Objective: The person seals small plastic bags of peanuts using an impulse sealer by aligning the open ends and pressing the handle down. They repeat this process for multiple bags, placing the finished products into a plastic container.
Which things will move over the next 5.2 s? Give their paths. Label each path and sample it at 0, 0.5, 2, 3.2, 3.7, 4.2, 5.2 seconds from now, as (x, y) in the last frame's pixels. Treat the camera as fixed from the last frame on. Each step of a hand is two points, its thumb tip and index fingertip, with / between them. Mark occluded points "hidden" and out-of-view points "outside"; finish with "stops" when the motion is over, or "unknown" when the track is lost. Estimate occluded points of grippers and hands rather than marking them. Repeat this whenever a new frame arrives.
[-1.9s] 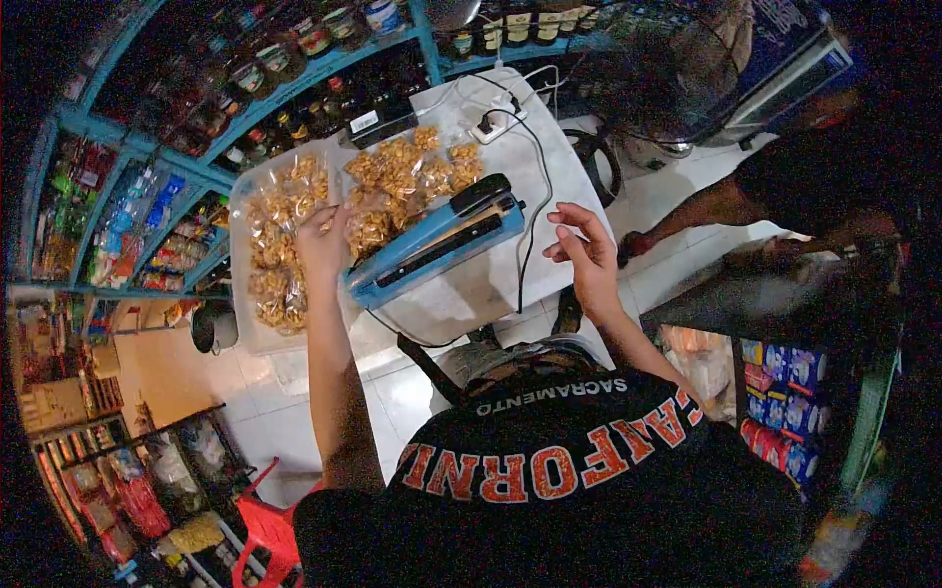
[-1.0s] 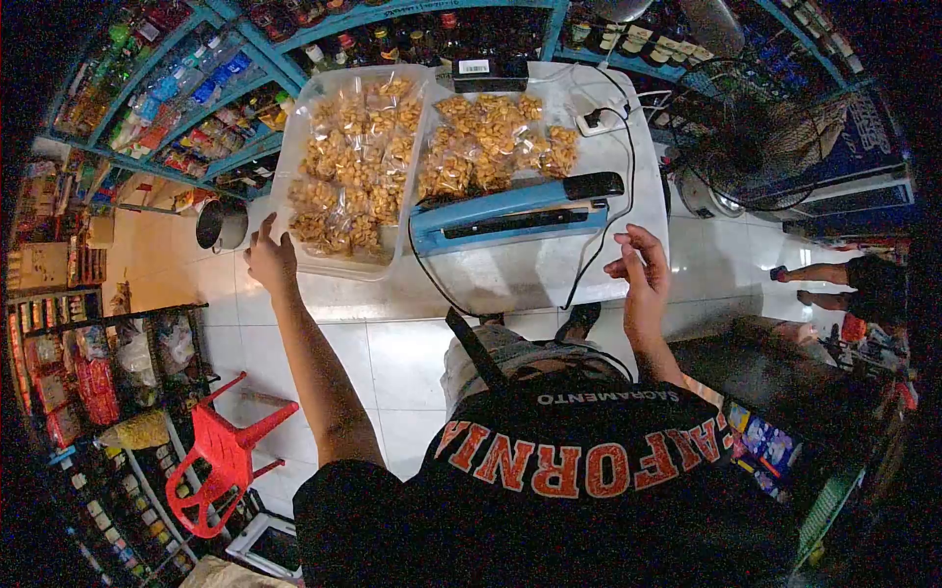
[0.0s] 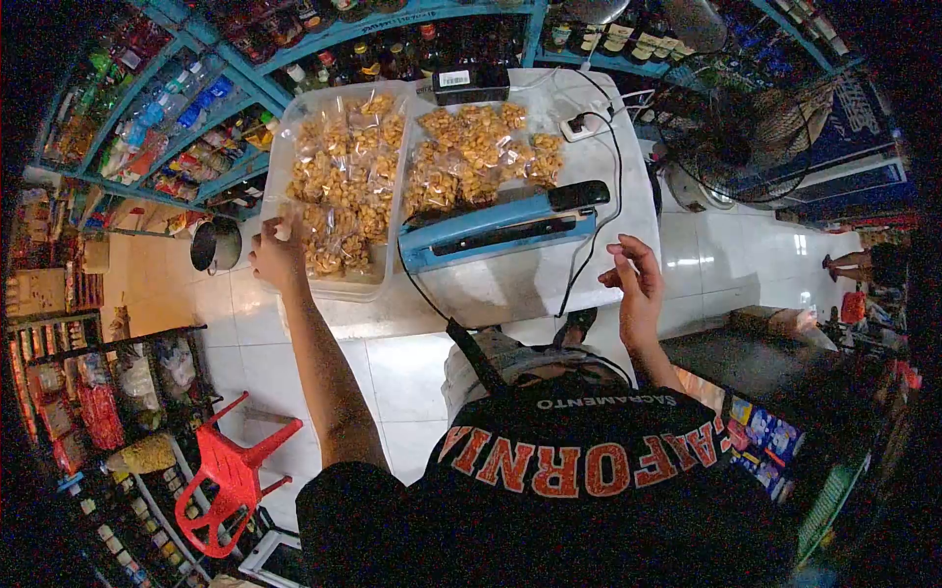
small clear bag of peanuts: hidden (307, 226) (621, 291) (561, 240) (555, 238) stops
left hand: (293, 217)/(276, 223) (292, 212)/(285, 208) (620, 272)/(624, 259) (523, 194)/(533, 189) (520, 201)/(527, 197) (528, 199)/(530, 192) (525, 199)/(523, 198)
right hand: (622, 256)/(621, 236) (623, 255)/(622, 239) (650, 277)/(638, 260) (574, 231)/(570, 229) (567, 225)/(566, 223) (639, 176)/(644, 163) (571, 176)/(571, 170)

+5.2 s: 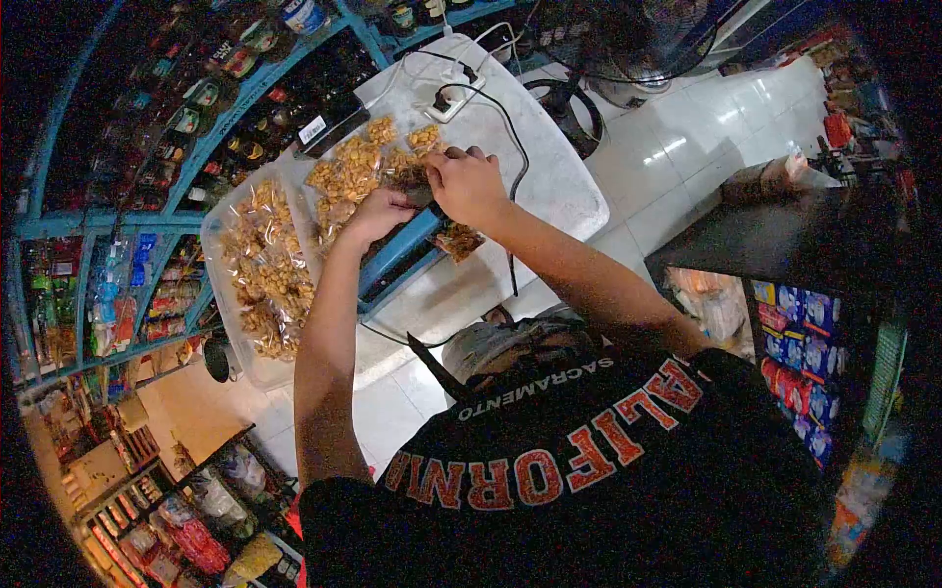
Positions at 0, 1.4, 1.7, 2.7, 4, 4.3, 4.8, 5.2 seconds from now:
blue impulse sealer with black handle: (412, 243) (392, 260) stops
left hand: (411, 215)/(412, 213) (430, 185)/(422, 191) stops

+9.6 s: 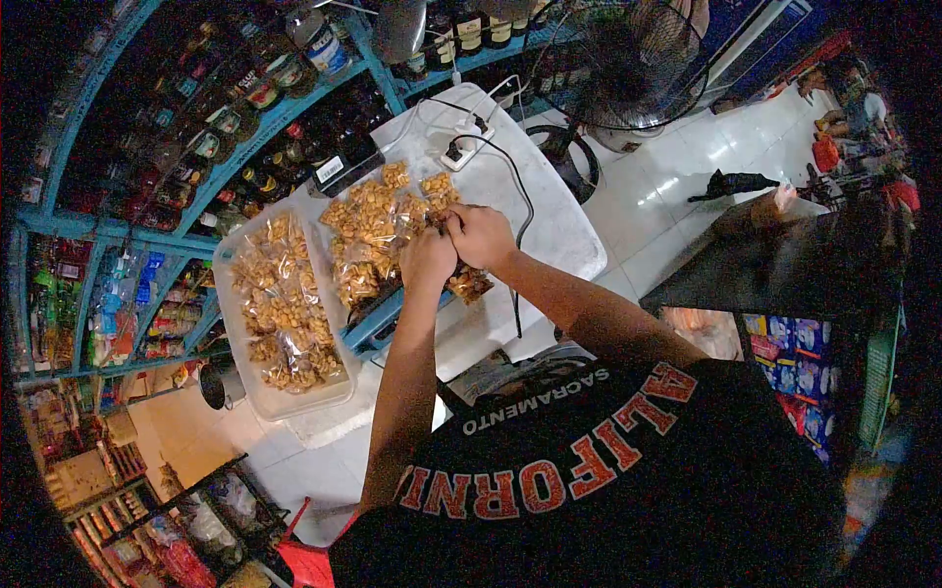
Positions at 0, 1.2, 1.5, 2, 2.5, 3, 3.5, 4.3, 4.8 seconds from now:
blue impulse sealer with black handle: (408, 298) (406, 298) (407, 296) (408, 297) (408, 296) (409, 295) (407, 296) (406, 298) (427, 291)
left hand: (445, 232)/(433, 241) (444, 234)/(434, 241) (444, 234)/(434, 242) (447, 236)/(437, 240) (444, 238)/(437, 241) (446, 237)/(437, 243) (444, 235)/(432, 241) (444, 232)/(434, 241) (460, 218)/(450, 221)
right hand: (450, 218)/(454, 219) (450, 218)/(454, 219) (453, 219)/(453, 218) (454, 220)/(454, 219) (453, 219)/(454, 218) (453, 219)/(456, 220) (453, 217)/(454, 218) (449, 218)/(453, 218) (524, 244)/(530, 232)

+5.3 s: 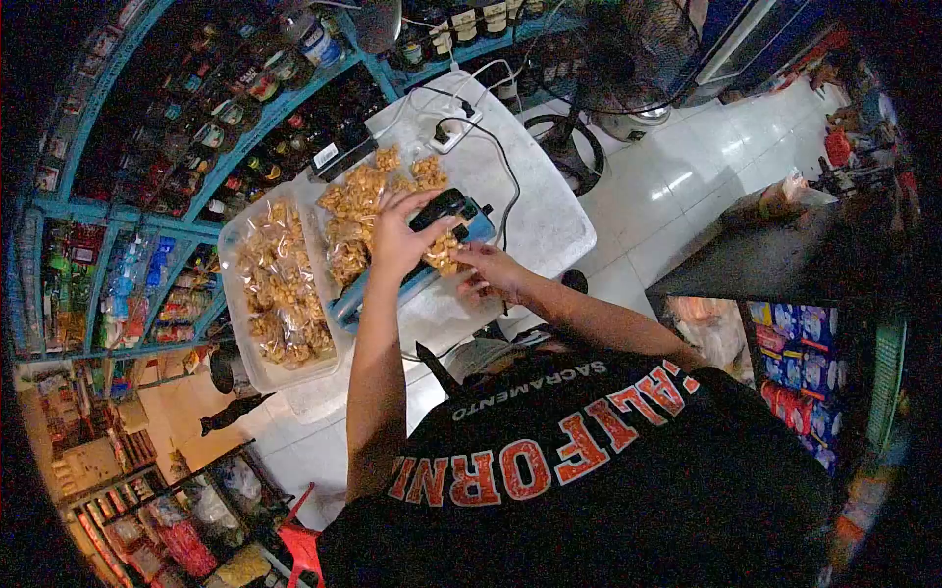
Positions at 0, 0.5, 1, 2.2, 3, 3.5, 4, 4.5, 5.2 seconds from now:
small clear bag of peanuts: (443, 254) (438, 254) (439, 252) (500, 195) (329, 230) hidden hidden hidden hidden
left hand: (450, 220)/(437, 194) (392, 210)/(399, 198) (397, 239)/(406, 233) (447, 178)/(445, 166) (314, 221)/(310, 215) (286, 348)/(276, 339) (292, 325)/(277, 312) (247, 339)/(235, 335) (228, 322)/(226, 323)
right hand: (453, 249)/(455, 261) (448, 256)/(452, 259) (451, 256)/(449, 252) (519, 202)/(511, 181) (502, 225)/(495, 212) (455, 256)/(448, 253) (450, 268)/(443, 263) (449, 260)/(444, 258) (453, 256)/(447, 254)

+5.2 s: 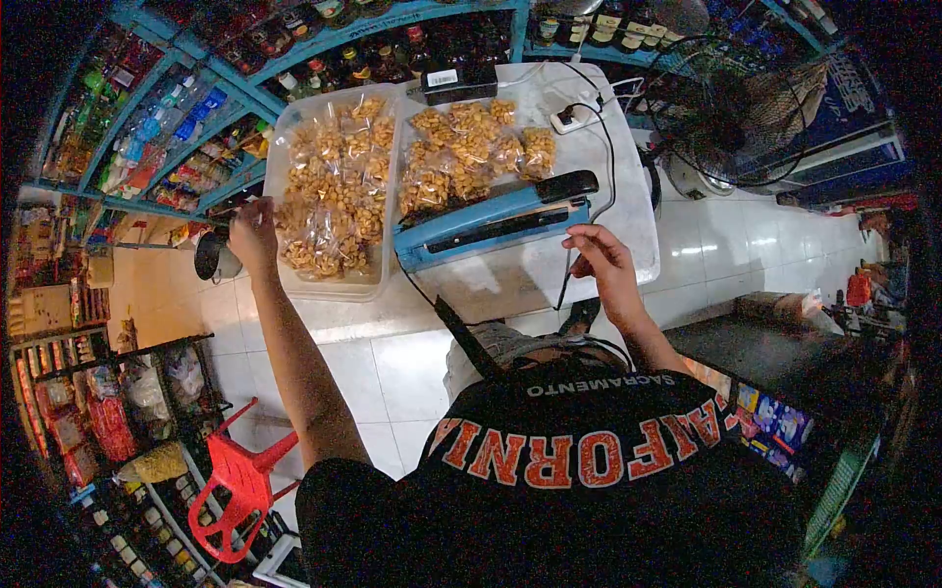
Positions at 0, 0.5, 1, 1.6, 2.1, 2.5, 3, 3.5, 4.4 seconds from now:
small clear bag of peanuts: (290, 218) (557, 236) (657, 242) (655, 224) (628, 193) (627, 194) (623, 199) (621, 224) (592, 261)
left hand: (268, 202)/(264, 201) (527, 216)/(537, 205) (647, 235)/(649, 196) (654, 229)/(647, 217) (616, 208)/(608, 189) (619, 208)/(612, 187) (615, 212)/(603, 192) (607, 237)/(597, 214) (584, 241)/(582, 222)
right hand: (581, 237)/(571, 232) (597, 245)/(604, 205) (679, 258)/(671, 241) unknown

